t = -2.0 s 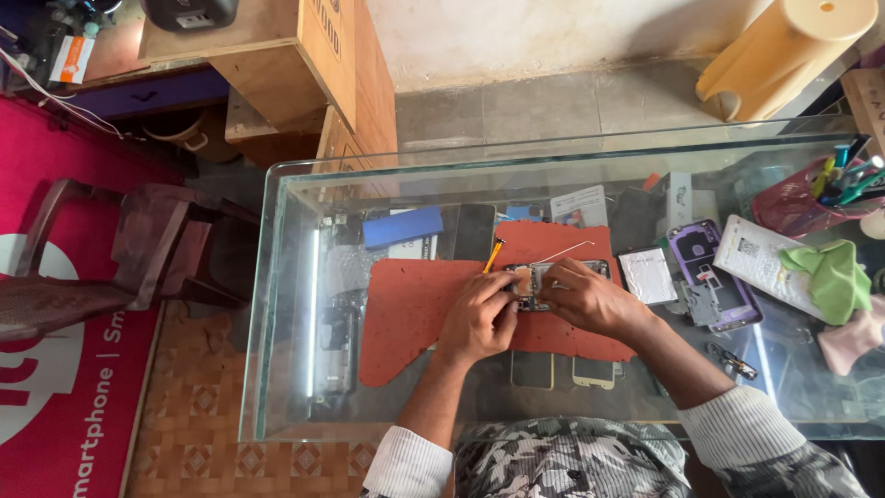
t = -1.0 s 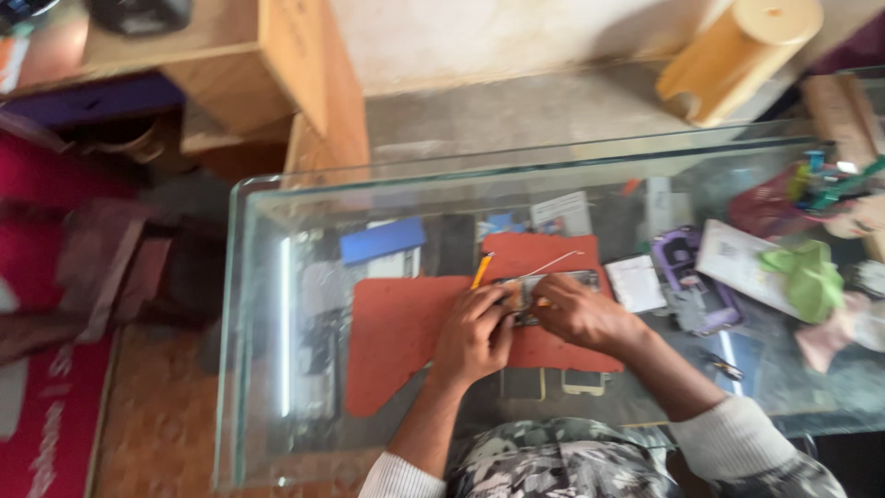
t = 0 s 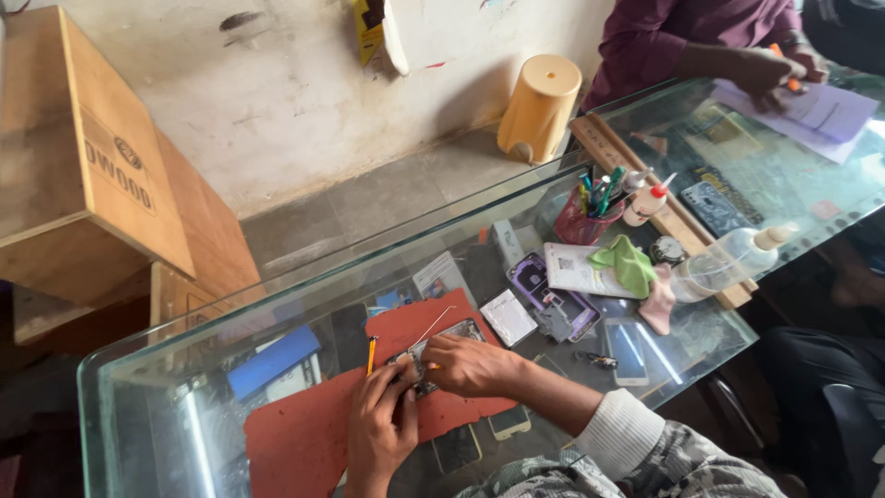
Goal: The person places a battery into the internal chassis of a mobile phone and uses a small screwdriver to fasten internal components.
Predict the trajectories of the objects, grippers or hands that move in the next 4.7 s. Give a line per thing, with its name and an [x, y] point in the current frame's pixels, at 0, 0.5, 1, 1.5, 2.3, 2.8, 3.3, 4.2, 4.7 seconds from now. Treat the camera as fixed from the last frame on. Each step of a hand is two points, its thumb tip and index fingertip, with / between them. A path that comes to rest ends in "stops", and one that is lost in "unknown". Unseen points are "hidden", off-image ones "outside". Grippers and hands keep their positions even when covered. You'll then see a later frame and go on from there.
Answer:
white-labelled phone battery: [507, 317] [507, 317] [507, 317] [507, 317] [507, 317] [507, 317] [508, 313] [500, 313] [478, 333]
left hand: [408, 390]/[408, 374] [405, 389]/[402, 378] [406, 391]/[405, 381] [408, 393]/[409, 382] [421, 396]/[422, 382] [418, 396]/[420, 377] [422, 392]/[421, 380] [519, 383]/[487, 341] [518, 397]/[487, 356]
right hand: [438, 382]/[442, 373] [446, 382]/[433, 373] [441, 382]/[434, 372] [442, 381]/[432, 372] [469, 376]/[458, 345] [450, 403]/[438, 367] [517, 320]/[530, 297] [510, 302]/[503, 285] [492, 360]/[465, 338]

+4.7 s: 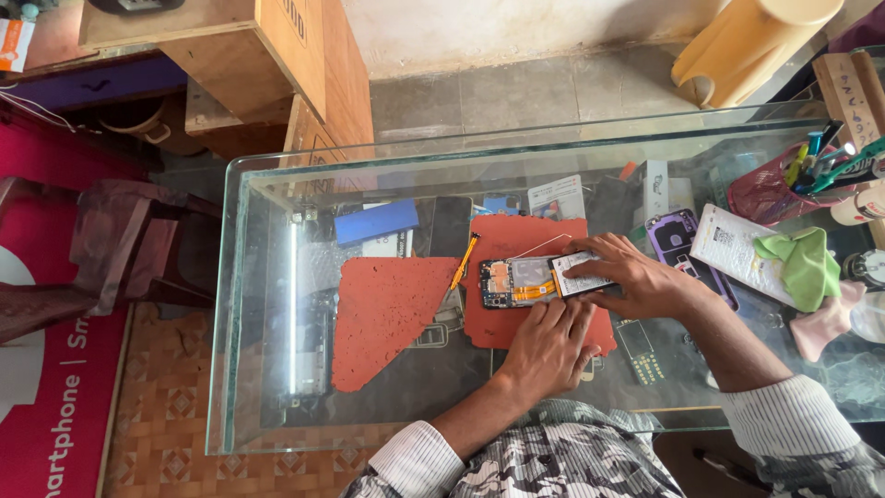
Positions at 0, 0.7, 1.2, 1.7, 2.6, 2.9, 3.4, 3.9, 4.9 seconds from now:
white-labelled phone battery: [582, 271] [567, 280] [553, 279] [545, 284] stops
left hand: [598, 348]/[580, 298] [509, 315]/[509, 294] [505, 313]/[508, 293] [510, 314]/[510, 294] [516, 308]/[513, 284] [515, 315]/[519, 288] [517, 313]/[517, 289] [521, 328]/[513, 293] [518, 324]/[513, 294]
right hand: [586, 303]/[566, 272] [575, 313]/[549, 283] [559, 313]/[533, 288] [552, 313]/[527, 294] [566, 301]/[531, 284] [569, 300]/[532, 279] [571, 305]/[533, 281] [513, 268]/[520, 255] [510, 272]/[517, 258]

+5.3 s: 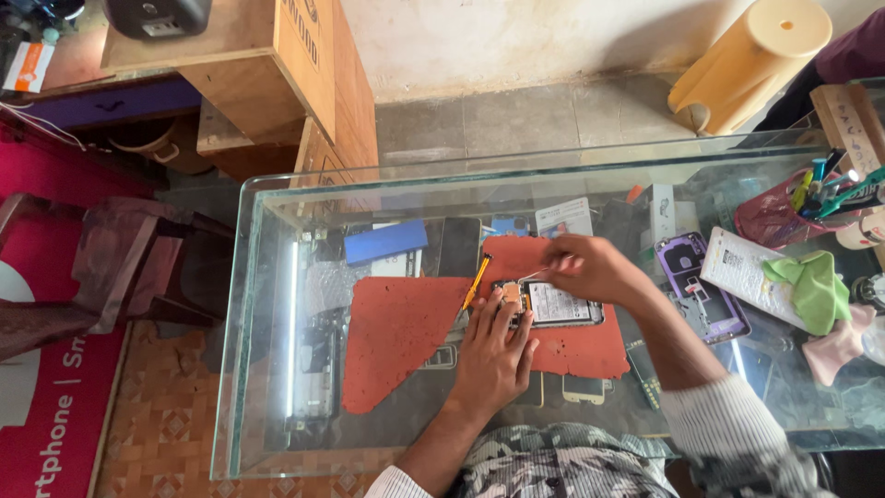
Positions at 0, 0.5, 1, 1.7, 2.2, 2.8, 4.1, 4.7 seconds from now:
white-labelled phone battery: [560, 304] [566, 296] [564, 295] [559, 298] [556, 295] [560, 299] [574, 298] [579, 297]
left hand: [533, 340]/[528, 314] [569, 320]/[572, 286] [539, 285]/[536, 262] [512, 281]/[519, 272] [514, 280]/[526, 273] [524, 280]/[541, 272] [559, 284]/[577, 262] [569, 285]/[593, 263]
right hand: [548, 274]/[545, 259] [604, 305]/[604, 290] [603, 309]/[598, 289] [604, 309]/[597, 293] [606, 314]/[593, 291] [607, 319]/[595, 295] stops

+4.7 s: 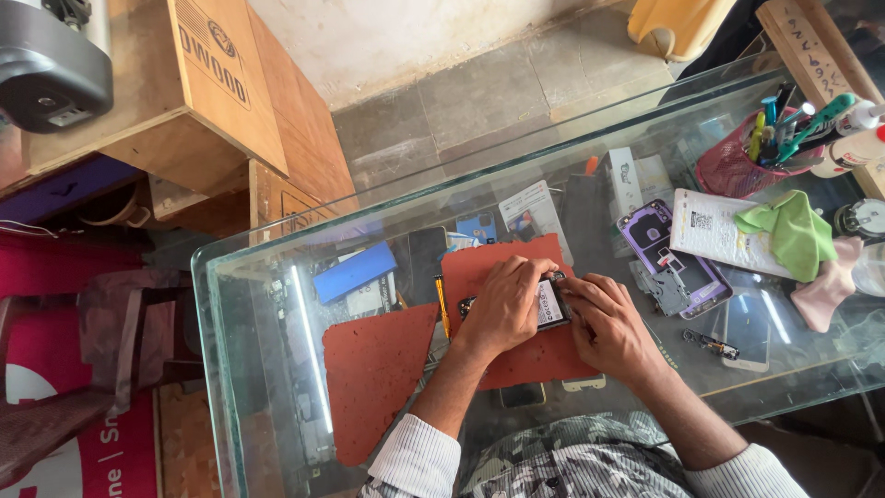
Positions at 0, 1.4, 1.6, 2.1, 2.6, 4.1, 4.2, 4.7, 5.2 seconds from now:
opened phone chassis: [516, 306] [516, 306] [523, 304] [535, 304] [539, 305] [543, 314] [543, 314] [539, 301] [522, 310]
left hand: [532, 291]/[550, 266] [539, 293]/[553, 270] [546, 340]/[524, 272] [549, 336]/[533, 278] [550, 298]/[548, 287] [555, 303]/[549, 298] [556, 302]/[549, 300] [568, 321]/[536, 262] [548, 339]/[538, 284]
right hand: [578, 315]/[567, 297] [575, 318]/[561, 295] [591, 305]/[580, 286] [565, 310]/[578, 269] [567, 298]/[567, 280] [568, 300]/[567, 292] [568, 300]/[567, 292] [576, 289]/[567, 274] [554, 302]/[560, 279]

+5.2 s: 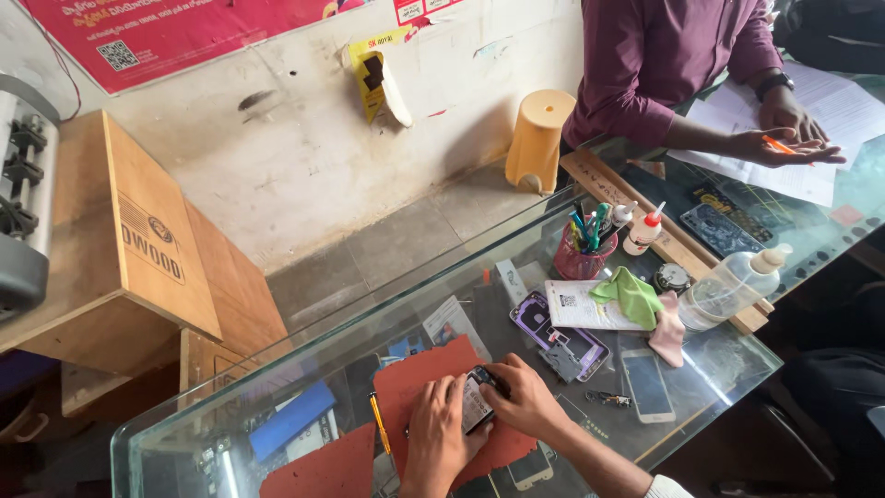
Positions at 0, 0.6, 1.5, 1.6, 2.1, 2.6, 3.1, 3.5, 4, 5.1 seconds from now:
grey-black motherboard cover plate: [561, 361] [567, 349] [570, 339] stops
small black loudspeaker module: [608, 398] [610, 396] [611, 393] [613, 394] [497, 377] [425, 367] [421, 367] [419, 368] [413, 366] [507, 391]
left hand: [486, 426]/[464, 375] [493, 419]/[460, 378] [488, 418]/[464, 378] [488, 419]/[465, 379] [481, 389]/[462, 357] [428, 365]/[427, 356] [418, 366]/[418, 358] [416, 366]/[417, 357] [412, 363]/[413, 357] [488, 409]/[465, 381]
right hand: [485, 390]/[485, 367] [556, 366]/[574, 333] [621, 410]/[619, 383] [619, 407]/[620, 389] [518, 384]/[517, 377] [443, 359]/[438, 353] [450, 352]/[442, 344] [447, 359]/[437, 345] [449, 355]/[437, 344] [514, 399]/[511, 382]

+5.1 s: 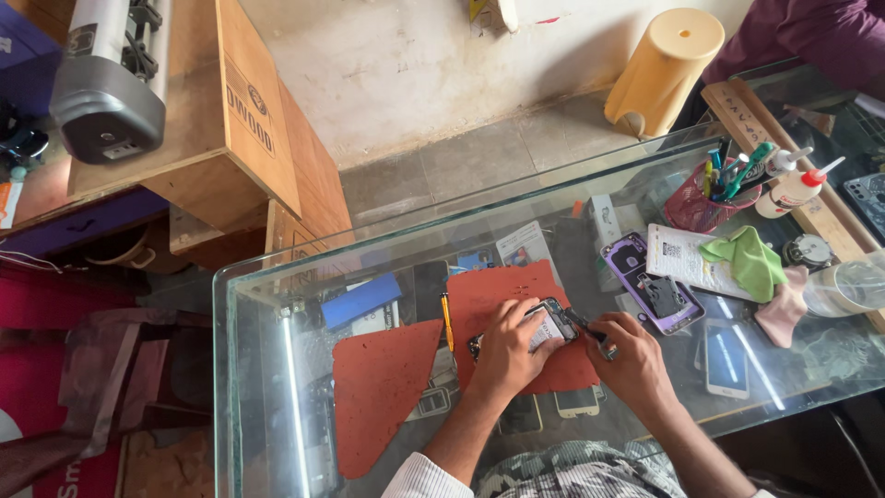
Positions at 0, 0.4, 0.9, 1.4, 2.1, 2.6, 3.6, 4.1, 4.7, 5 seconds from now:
small black loudspeaker module: [588, 331] [582, 329] [582, 335] [577, 332] [569, 319] stops
left hand: [562, 343]/[544, 311] [507, 334]/[503, 320] [495, 340]/[498, 331] [514, 341]/[530, 313] [545, 331]/[547, 302] [566, 313]/[548, 308] [567, 312]/[549, 304] [558, 307]/[546, 304] [556, 358]/[540, 314] [556, 359]/[535, 316]
right hand: [589, 341]/[591, 324] [582, 339]/[585, 325] [582, 344]/[585, 330] [574, 341]/[575, 323] [570, 336]/[569, 319] [586, 338]/[570, 320] [588, 337]/[578, 320] [598, 324]/[590, 320] [581, 351]/[578, 334] [631, 312]/[648, 294]

